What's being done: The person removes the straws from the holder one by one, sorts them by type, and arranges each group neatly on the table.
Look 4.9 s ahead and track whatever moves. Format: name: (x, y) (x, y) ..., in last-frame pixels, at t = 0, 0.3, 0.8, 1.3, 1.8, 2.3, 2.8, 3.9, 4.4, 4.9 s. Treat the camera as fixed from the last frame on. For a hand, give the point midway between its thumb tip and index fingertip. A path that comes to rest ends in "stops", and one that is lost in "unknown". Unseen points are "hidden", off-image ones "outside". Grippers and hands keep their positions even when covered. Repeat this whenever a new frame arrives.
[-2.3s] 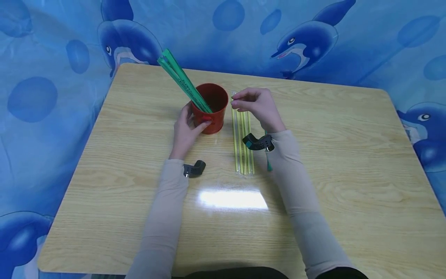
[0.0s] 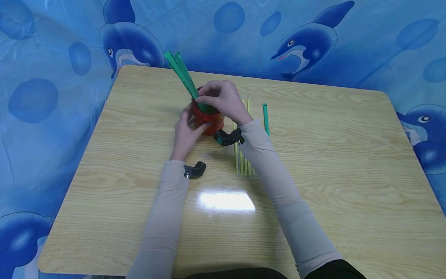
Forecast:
green wrapped straw: (193, 88) (201, 79) (214, 69) (228, 59) (249, 70) (262, 80) (278, 93) (282, 124) (276, 132) (274, 136)
right hand: (201, 97) (206, 89) (216, 80) (227, 75) (245, 83) (261, 90) (279, 99) (285, 120) (280, 126) (277, 130)

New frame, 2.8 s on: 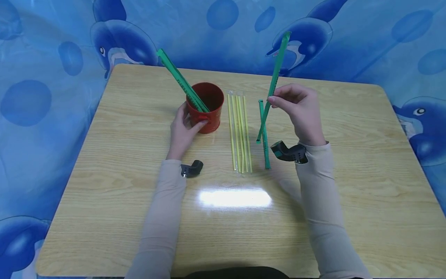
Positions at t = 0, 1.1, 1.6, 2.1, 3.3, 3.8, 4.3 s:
green wrapped straw: (272, 90) (277, 121) (272, 129) (270, 133) stops
right hand: (274, 96) (280, 117) (276, 122) (274, 127) (266, 116) (247, 106) (226, 100)

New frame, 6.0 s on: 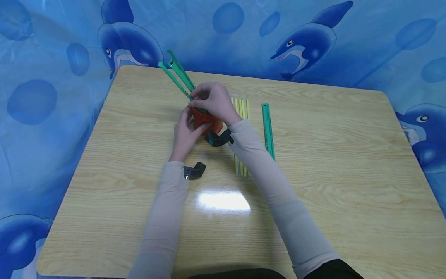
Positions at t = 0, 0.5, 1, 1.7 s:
green wrapped straw: (186, 93) (188, 91) (193, 80) (212, 64)
right hand: (193, 99) (194, 99) (199, 90) (215, 75)

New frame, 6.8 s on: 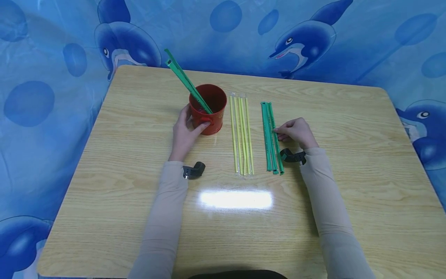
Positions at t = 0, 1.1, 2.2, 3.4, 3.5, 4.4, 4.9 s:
right hand: (280, 131) (275, 119) (232, 102) (199, 96) (199, 97) (198, 100) (200, 95)

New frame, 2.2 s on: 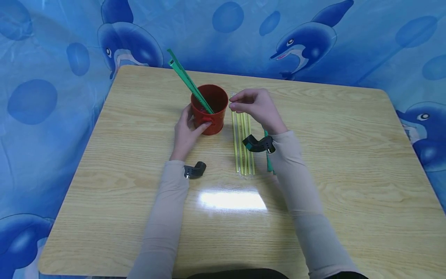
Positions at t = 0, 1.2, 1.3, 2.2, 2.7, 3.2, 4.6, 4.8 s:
green wrapped straw: (192, 88) (192, 88) (192, 88) (191, 92) (194, 84) (200, 76) (233, 57) (240, 57)
right hand: (233, 102) (201, 96) (201, 97) (199, 100) (202, 95) (206, 87) (235, 67) (240, 67)

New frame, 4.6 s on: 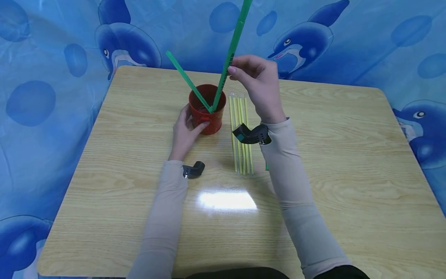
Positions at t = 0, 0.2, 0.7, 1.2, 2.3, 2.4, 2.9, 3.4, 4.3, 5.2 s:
green wrapped straw: (230, 57) (237, 56) (261, 69) (278, 83) (285, 125) (284, 128) (282, 132) (279, 136) (279, 140) (278, 140)
right hand: (232, 66) (237, 66) (262, 78) (281, 90) (291, 123) (290, 125) (287, 128) (283, 131) (284, 134) (273, 118)

